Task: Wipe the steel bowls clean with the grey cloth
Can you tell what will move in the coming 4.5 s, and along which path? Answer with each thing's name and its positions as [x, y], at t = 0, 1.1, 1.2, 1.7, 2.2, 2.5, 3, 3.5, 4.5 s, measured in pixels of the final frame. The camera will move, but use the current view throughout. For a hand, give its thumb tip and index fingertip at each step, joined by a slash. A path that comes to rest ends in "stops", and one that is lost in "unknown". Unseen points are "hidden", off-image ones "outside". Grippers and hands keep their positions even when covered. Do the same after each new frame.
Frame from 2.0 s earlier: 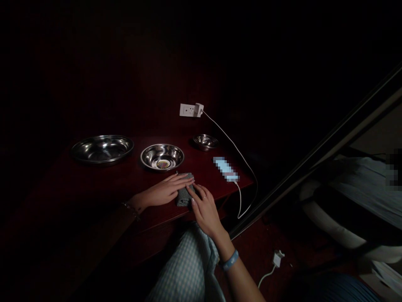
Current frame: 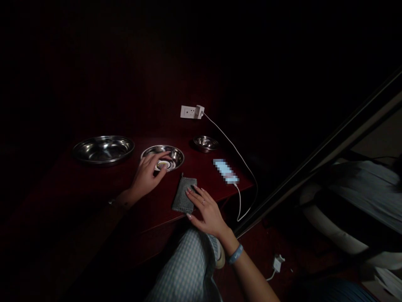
grey cloth: [184, 195] [190, 200] [195, 193] [171, 172] [182, 166] [168, 175] [158, 175] [162, 173] [162, 179]
medium steel bowl with sticker: [163, 159] [163, 160] [163, 160] [167, 163] [170, 162] [169, 162] [168, 160] [168, 159] [166, 163]
right hand: [188, 215]/[185, 193] [200, 214]/[187, 201] [204, 201]/[194, 188] [179, 180]/[165, 168] [186, 175]/[178, 164] [171, 188]/[164, 174] [161, 188]/[155, 171] [161, 188]/[158, 171] [164, 184]/[160, 179]

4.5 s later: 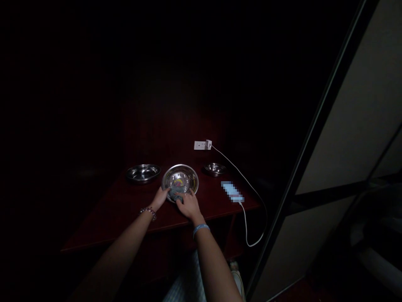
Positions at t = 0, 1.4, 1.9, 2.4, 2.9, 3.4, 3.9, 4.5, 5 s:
grey cloth: [177, 194] [199, 191] [193, 190] [195, 191] [194, 193] [195, 193] [198, 192] [203, 181] [183, 179]
right hand: [177, 198]/[175, 194] [205, 186]/[196, 187] [195, 187]/[196, 184] [192, 188]/[196, 188] [194, 189]/[197, 190] [196, 189]/[197, 190] [198, 188]/[199, 188] [203, 185]/[205, 180] [186, 183]/[185, 176]

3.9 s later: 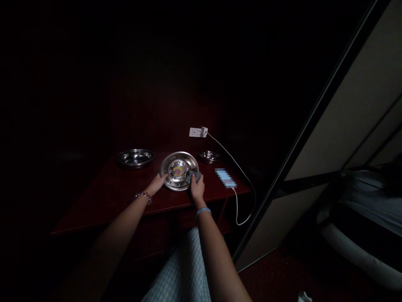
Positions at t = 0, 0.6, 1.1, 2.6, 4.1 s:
grey cloth: [193, 177] [200, 167] [179, 165] [172, 181] [180, 175]
medium steel bowl with sticker: [180, 171] [179, 173] [180, 172] [180, 173] [174, 162]
left hand: [169, 173]/[170, 169] [168, 173]/[169, 170] [169, 171]/[170, 169] [166, 166]/[170, 169] [154, 161]/[165, 161]
right hand: [194, 174]/[194, 174] [200, 171]/[202, 166] [182, 169]/[180, 162] [172, 184]/[171, 178] [178, 177]/[175, 171]

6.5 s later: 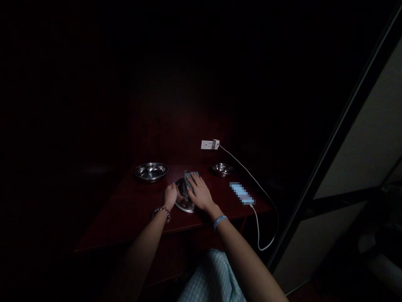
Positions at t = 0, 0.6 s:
right hand: [187, 188]/[185, 177] [180, 178]/[181, 180]

